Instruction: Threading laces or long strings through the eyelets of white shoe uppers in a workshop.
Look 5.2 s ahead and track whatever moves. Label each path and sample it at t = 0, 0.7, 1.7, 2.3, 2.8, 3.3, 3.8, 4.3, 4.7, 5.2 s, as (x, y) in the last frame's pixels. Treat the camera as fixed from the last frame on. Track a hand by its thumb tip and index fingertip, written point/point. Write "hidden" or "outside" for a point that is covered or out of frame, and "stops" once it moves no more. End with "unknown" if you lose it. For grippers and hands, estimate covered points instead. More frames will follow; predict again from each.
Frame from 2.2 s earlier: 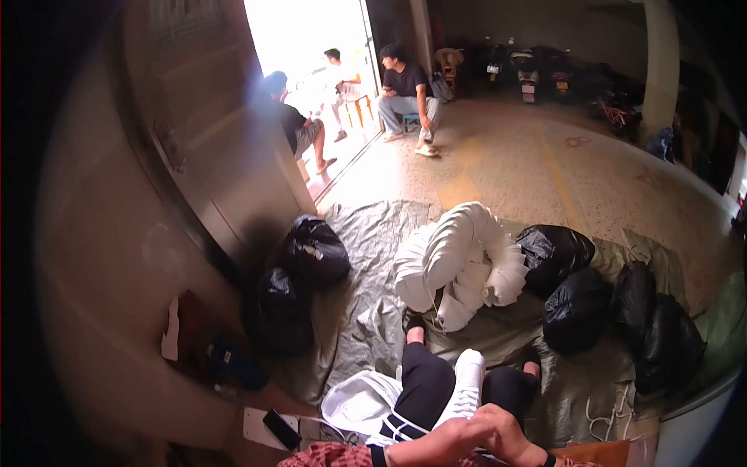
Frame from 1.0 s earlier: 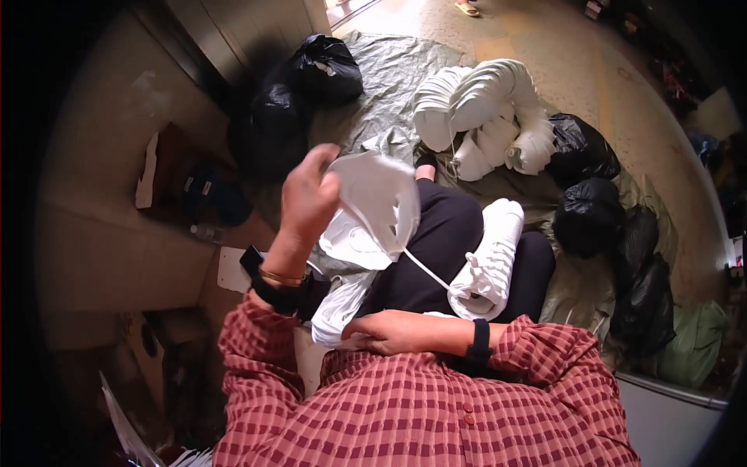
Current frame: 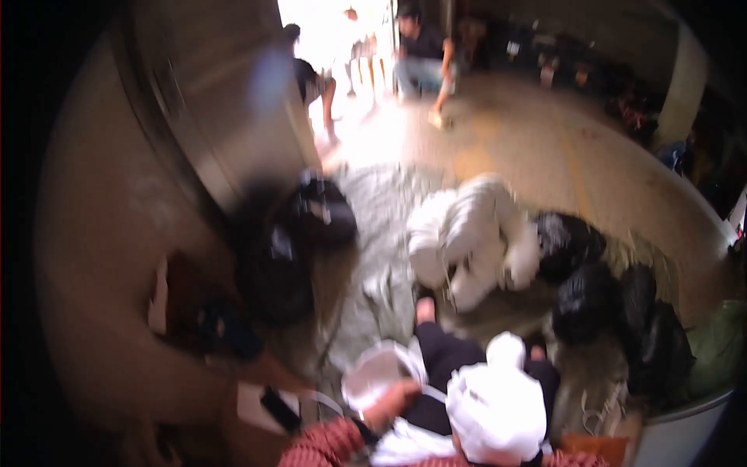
white shoe upper: (497, 409) (499, 385) (492, 398) (496, 387) (496, 382) (495, 381) (486, 383) (494, 387) stops
white shoelace: hidden hidden hidden hidden hidden hidden hidden (518, 448) (531, 434) (502, 371)
left hand: (419, 393)/(418, 394) (456, 400)/(465, 389) (463, 446)/(462, 440) (464, 439)/(477, 424) (467, 431)/(462, 428) (472, 443)/(482, 428) (463, 411)/(468, 395) (493, 450)/(500, 438) (512, 440)/(509, 439) (377, 308)/(391, 299)
right hand: (486, 392)/(494, 377) (531, 397)/(516, 385) (493, 458)/(487, 452) (485, 429)/(513, 394) (486, 423)/(515, 390) (491, 418)/(513, 394) (493, 419)/(511, 394) (539, 410)/(539, 400) (548, 428)/(525, 445) (637, 395)/(639, 397)

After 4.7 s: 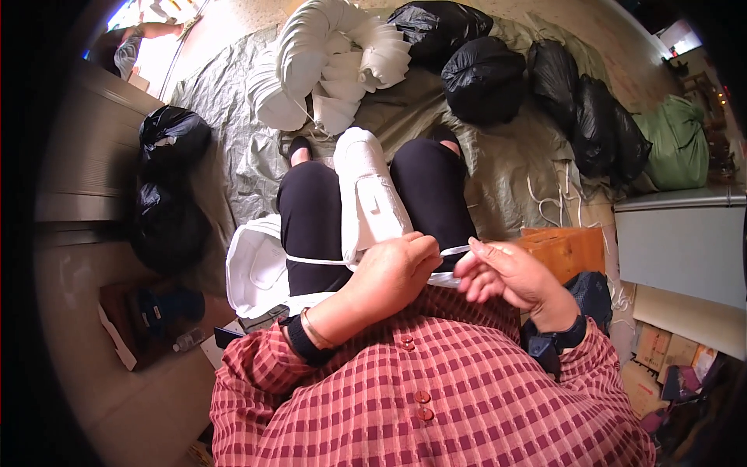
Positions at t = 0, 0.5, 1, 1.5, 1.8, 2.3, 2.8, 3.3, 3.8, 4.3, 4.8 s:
white shoe upper: (371, 196) (371, 196) (371, 196) (371, 196) (371, 196) (371, 196) (371, 196) (367, 197) (363, 170) (379, 188) (377, 188)
white shoelace: (455, 250) (373, 177) (389, 131) (313, 159) (318, 158) (324, 153) (324, 159) (314, 163) (333, 166) (335, 168) (342, 170)
left hand: (431, 266)/(426, 265) (159, 197)/(168, 177) (203, 179)/(209, 171) (337, 205)/(338, 199) (339, 212)/(341, 201) (338, 202)/(334, 204) (345, 200)/(336, 208) (352, 204)/(347, 200) (393, 187)/(381, 183) (390, 190)/(380, 185) (405, 240)/(396, 230)
right hand: (475, 236)/(456, 267) (597, 176)/(601, 179) (600, 122)/(590, 124) (407, 194)/(402, 186) (407, 188)/(407, 184) (402, 187)/(395, 184) (397, 189)/(393, 187) (387, 214)/(397, 170) (402, 191)/(405, 186) (401, 189)/(396, 184) (399, 191)/(385, 172)

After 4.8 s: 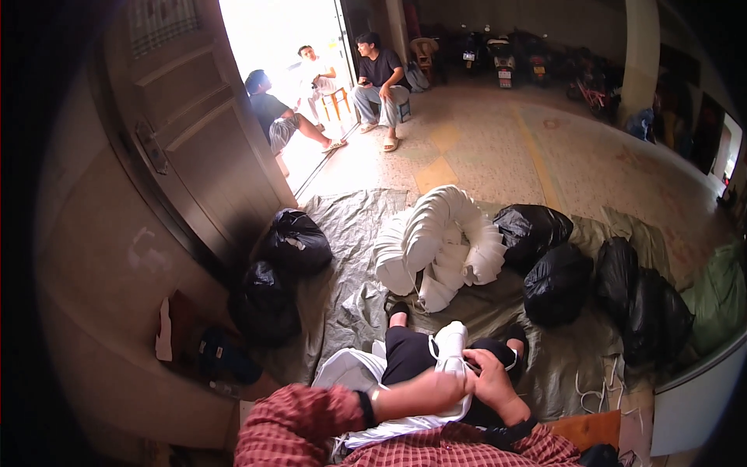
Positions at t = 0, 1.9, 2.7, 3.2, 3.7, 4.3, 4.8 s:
white shoelace: (434, 346) (489, 365) (498, 357) (483, 366) (466, 356) stops
left hand: (460, 402)/(456, 394) (433, 372)/(436, 369) (434, 368)/(440, 358) (434, 368)/(437, 360) (447, 363)/(446, 357) (462, 361)/(465, 356) (460, 361)/(465, 350)
right hand: (467, 370)/(462, 355) (442, 369)/(449, 366) (453, 376)/(460, 375) (448, 413)/(440, 392) (472, 358)/(465, 352) (485, 351)/(477, 352) (459, 367)/(460, 359)

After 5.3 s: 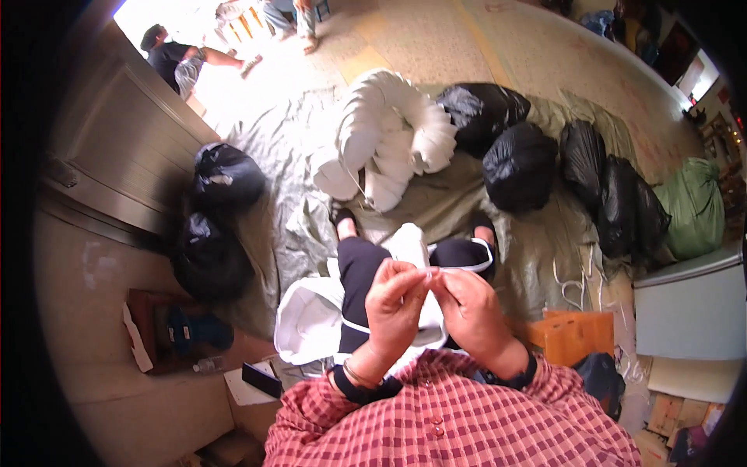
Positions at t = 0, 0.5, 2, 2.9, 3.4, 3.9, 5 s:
white shoelace: (434, 270) (422, 297) (324, 284) (416, 306) (397, 299) (391, 296) (397, 291)
left hand: (429, 279)/(429, 269) (437, 321)/(441, 314) (177, 191)/(191, 167) (423, 326)/(426, 316) (427, 328)/(432, 316) (428, 319)/(430, 309) (431, 317)/(431, 310)
right hand: (434, 288)/(433, 274) (362, 249)/(346, 234) (426, 314)/(422, 308) (435, 282)/(435, 275) (436, 285)/(440, 280) (434, 276)/(437, 269) (433, 269)/(435, 267)

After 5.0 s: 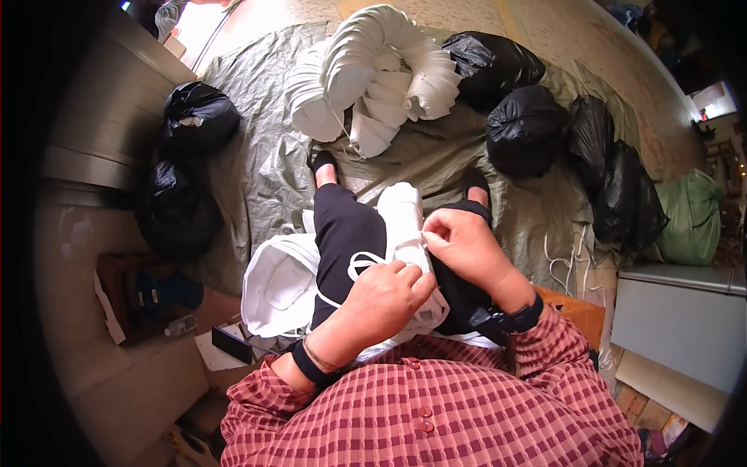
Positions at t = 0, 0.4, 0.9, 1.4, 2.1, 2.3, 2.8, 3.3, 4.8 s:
white shoe upper: (407, 250) (405, 258) (404, 288) (404, 262) stops
white shoelace: (379, 259) (378, 271) (434, 263) (448, 247) (404, 245) stops
left hand: (418, 293)/(420, 286) (379, 320)/(376, 314) (406, 222)/(427, 200) (372, 256)/(374, 267) (221, 201)/(232, 194) (369, 271)/(371, 262) (379, 255)/(369, 264) (385, 249)/(373, 263) (383, 254)/(377, 254)
right hand: (424, 235)/(426, 232) (418, 216)/(425, 198) (414, 263)/(399, 257) (501, 260)/(509, 267) (555, 212)/(539, 201) (449, 266)/(445, 260) (446, 258)/(438, 251) (431, 262)/(437, 251) (439, 259)/(437, 250)

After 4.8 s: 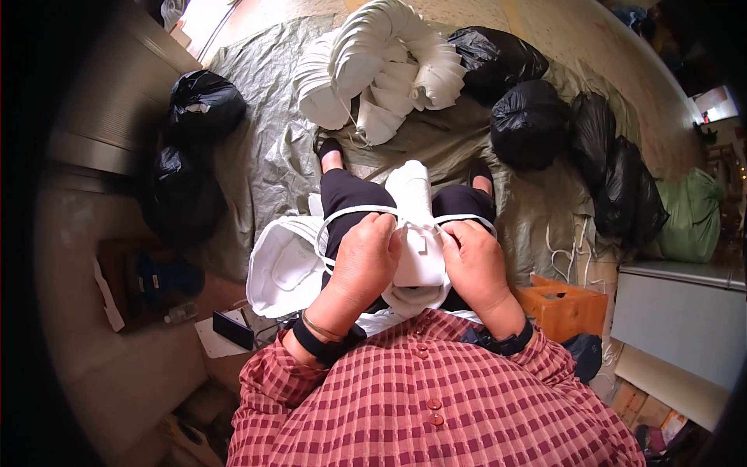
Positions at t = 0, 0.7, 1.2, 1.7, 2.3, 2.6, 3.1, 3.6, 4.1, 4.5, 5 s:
white shoelace: (414, 223) (424, 226) (430, 228) (434, 224) (417, 220) (401, 213) outside (391, 270) (406, 240) (410, 240) (419, 240)
left hand: (393, 233)/(387, 233) (404, 237)/(404, 230) (392, 256)/(394, 243) (436, 245)/(434, 235) (422, 240)/(426, 232) (401, 224)/(401, 230) unknown
right hand: (447, 238)/(446, 230) (432, 271)/(431, 264) (458, 217)/(455, 214) (443, 227)/(434, 223) (432, 239)/(440, 216) (417, 249)/(428, 201) (403, 256)/(399, 202) (400, 307)/(399, 303) (409, 328)/(411, 323) (406, 331)/(404, 325) (408, 328)/(401, 320)

